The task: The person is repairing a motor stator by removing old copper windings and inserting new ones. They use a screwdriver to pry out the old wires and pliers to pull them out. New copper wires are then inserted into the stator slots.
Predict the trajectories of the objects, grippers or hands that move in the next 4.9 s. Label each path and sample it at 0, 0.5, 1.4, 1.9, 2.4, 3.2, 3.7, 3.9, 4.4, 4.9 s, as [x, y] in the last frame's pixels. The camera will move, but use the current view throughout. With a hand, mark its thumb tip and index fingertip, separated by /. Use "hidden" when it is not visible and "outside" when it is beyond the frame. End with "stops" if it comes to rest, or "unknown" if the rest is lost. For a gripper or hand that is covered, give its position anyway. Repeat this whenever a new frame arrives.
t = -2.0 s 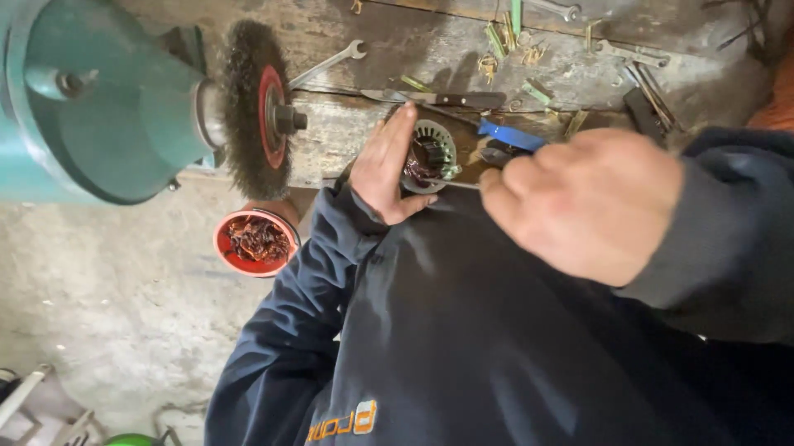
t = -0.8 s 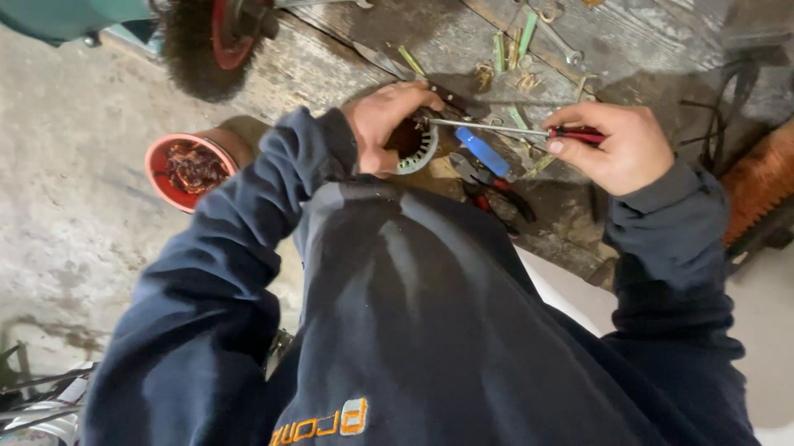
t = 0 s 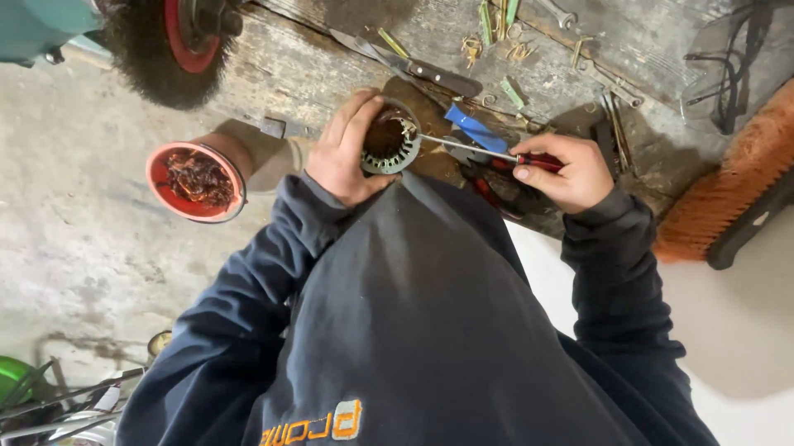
red-handled screwdriver: [499, 155] [449, 210] [431, 207] [432, 210] [432, 206] [427, 189] [409, 199] [423, 192] [436, 192] [409, 193]
left hand: [392, 176]/[377, 98] [362, 190]/[404, 123] [359, 176]/[413, 128] [354, 171]/[413, 129] [349, 166]/[412, 123] [345, 148]/[409, 115] [348, 156]/[406, 127] [341, 154]/[399, 123] [353, 152]/[413, 113] [361, 144]/[408, 121]
right hand: [518, 172]/[518, 151] [469, 230]/[457, 218] [437, 228]/[440, 208] [440, 231]/[441, 214] [439, 231]/[437, 215] [434, 213]/[433, 198] [427, 248]/[430, 205] [428, 223]/[435, 198] [442, 214]/[438, 188] [422, 241]/[432, 192]

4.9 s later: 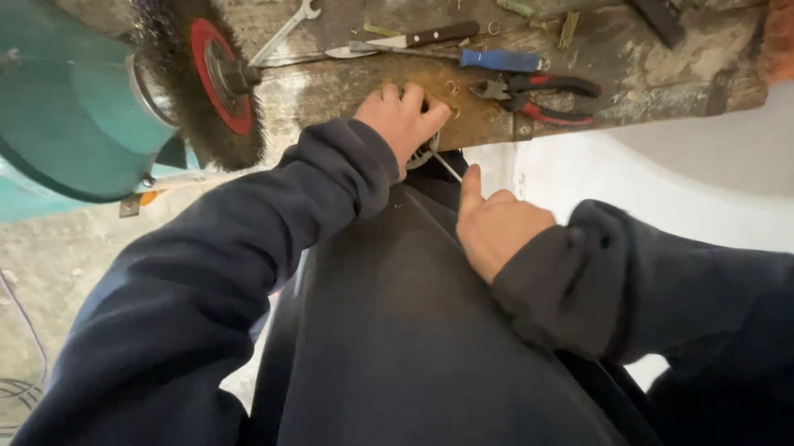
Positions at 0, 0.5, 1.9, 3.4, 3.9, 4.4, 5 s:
grey cylindrical motor stator: [419, 144] [425, 127] [435, 156] [392, 160] [406, 161] [405, 154] [394, 155]
red-handled screwdriver: [458, 177] [603, 176] [597, 41] hidden hidden hidden hidden
red and black cutting pliers: [531, 95] [531, 95] [532, 147] [448, 196] [448, 198] [461, 194] [435, 193]
left hand: [396, 150]/[432, 109] [411, 161]/[451, 94] [431, 200]/[444, 124] [389, 188]/[396, 125] [396, 193]/[410, 127] [399, 186]/[412, 116] [388, 186]/[400, 116]
right hand: [488, 220]/[481, 168] [581, 217]/[578, 181] [538, 178]/[561, 115] [465, 212]/[474, 197] [448, 208]/[467, 191] [481, 210]/[493, 169] [447, 217]/[459, 189]

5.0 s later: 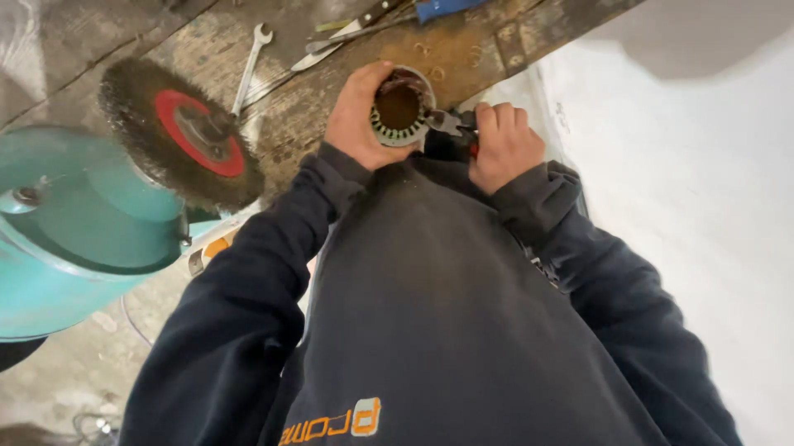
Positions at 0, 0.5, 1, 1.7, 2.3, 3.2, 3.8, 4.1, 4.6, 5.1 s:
grey cylindrical motor stator: [401, 107] [400, 106] [405, 104] [402, 100] [398, 101] [392, 97] [396, 101] [389, 100] [381, 103] [389, 105]
red and black cutting pliers: [465, 129] [471, 126] [480, 119] [458, 126] [467, 122] [461, 118] [462, 122] [466, 111] [450, 122] [458, 120]
left hand: [411, 140]/[386, 66] [412, 137]/[383, 64] [416, 137]/[389, 61] [414, 131]/[384, 56] [413, 134]/[379, 54] [408, 128]/[370, 52] [415, 133]/[374, 57] [410, 132]/[366, 56] stops
right hand: [481, 145]/[480, 109] [492, 141]/[493, 119] [504, 129]/[501, 79] [463, 143]/[471, 115] [494, 141]/[494, 111] [484, 133]/[483, 105] [471, 134]/[476, 102] [489, 123]/[482, 71] [461, 136]/[467, 117] [472, 146]/[480, 116]

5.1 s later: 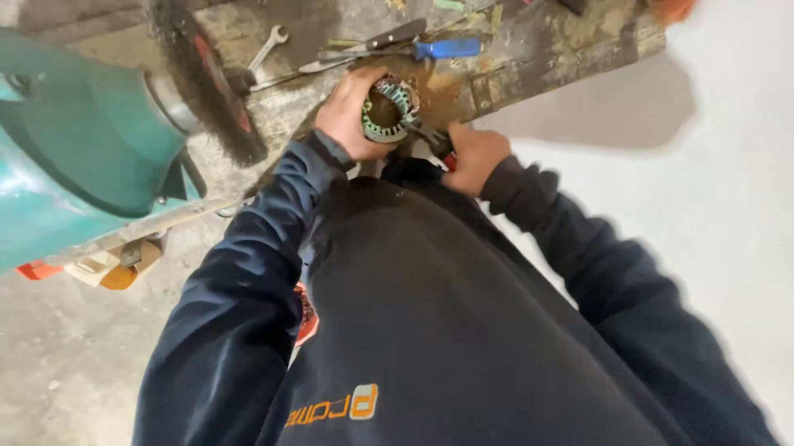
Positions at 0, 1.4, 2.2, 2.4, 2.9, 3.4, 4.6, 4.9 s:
grey cylindrical motor stator: [388, 111] [379, 124] [384, 120] [384, 114] [409, 127] [410, 132] [399, 132] [393, 135]
red and black cutting pliers: [437, 144] [448, 169] [442, 186] [501, 183] [536, 98] [539, 68] [460, 140] [455, 157]
curved strand of copper winding: hidden [409, 117] [375, 126] [375, 126] [392, 126] [398, 111] [431, 78] [431, 78]
left hand: [396, 142]/[381, 70] [381, 162]/[378, 85] [383, 157]/[373, 75] [387, 163]/[332, 96] [458, 124]/[369, 126] [419, 166]/[399, 92] [408, 159]/[404, 94] [404, 158]/[404, 102]
right hand: [443, 168]/[455, 144] [479, 193]/[443, 187] [460, 220]/[409, 184] [510, 213]/[460, 177] [552, 148]/[512, 122] [559, 87]/[513, 46] [491, 163]/[474, 148] [488, 180]/[447, 178]

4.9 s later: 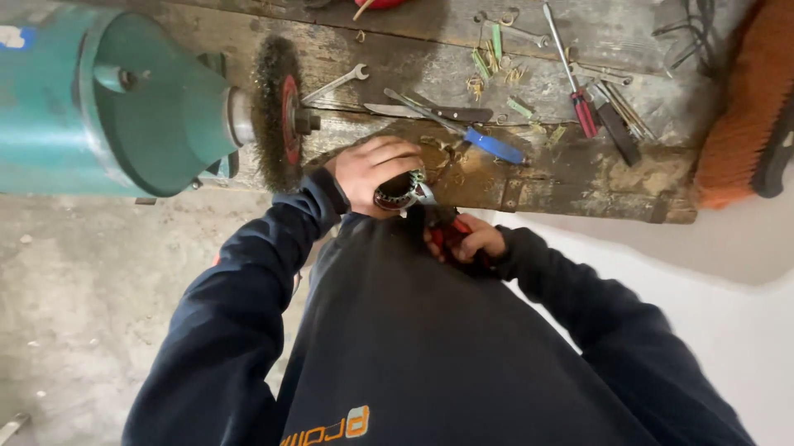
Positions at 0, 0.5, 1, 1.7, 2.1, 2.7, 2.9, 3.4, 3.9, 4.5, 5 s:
grey cylindrical motor stator: [397, 185] [401, 183] [401, 181] [395, 179] [397, 181] [406, 179] [409, 181] [393, 182] [338, 207] stops
red and black cutting pliers: [443, 223] [450, 226] [444, 222] [435, 225] [443, 217] [428, 222] [435, 233] [450, 230] [482, 203] [477, 204] [471, 205]
copper wire bundle with green insulation: hidden hidden hidden hidden [418, 183] [416, 178] [420, 185] [422, 202] [412, 173] [490, 217] [519, 168]
left hand: [398, 207]/[418, 163] [397, 210]/[420, 162] [399, 200]/[424, 157] [392, 203]/[415, 154] [391, 204]/[418, 157] [404, 198]/[427, 155] [409, 204]/[431, 156] [423, 214]/[417, 184] [409, 185]/[413, 174] [482, 235]/[487, 233] [445, 162]/[446, 120]
right hand: [462, 257]/[429, 238] [455, 252]/[454, 203] [449, 244]/[452, 211] [436, 265]/[418, 230] [444, 241]/[460, 194] [431, 255]/[425, 224] [434, 262]/[434, 220] [459, 248]/[455, 203] [503, 222]/[490, 169] [517, 176]/[497, 182] [511, 178]/[502, 169]

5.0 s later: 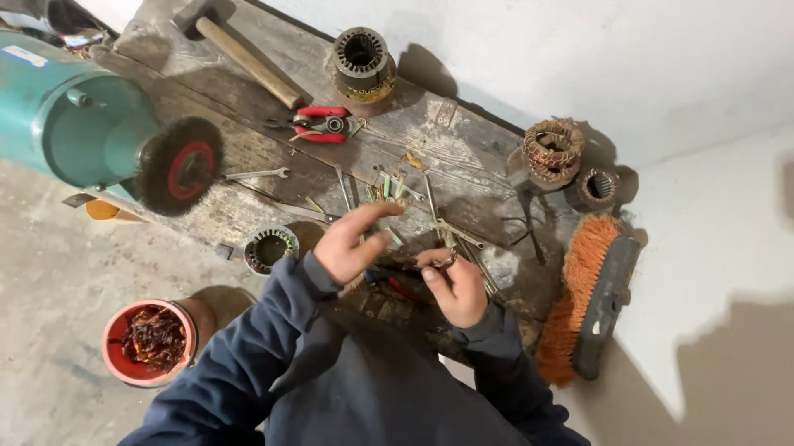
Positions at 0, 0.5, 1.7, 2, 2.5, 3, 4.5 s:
copper wire bundle with green insulation: [437, 261] [428, 246] [352, 252] [289, 260] [182, 307] [161, 339] [184, 326]
left hand: [386, 238]/[396, 209] [434, 264]/[438, 257] [313, 239]/[322, 238] [283, 268]/[278, 262] [194, 306]/[197, 297] [161, 340]/[152, 319] [178, 330]/[177, 318]
right hand: [429, 269]/[424, 262] [424, 269]/[430, 242] [384, 277]/[383, 247] [319, 264]/[323, 279] [222, 254]/[221, 287] [211, 322]/[214, 338] [218, 308]/[236, 310]

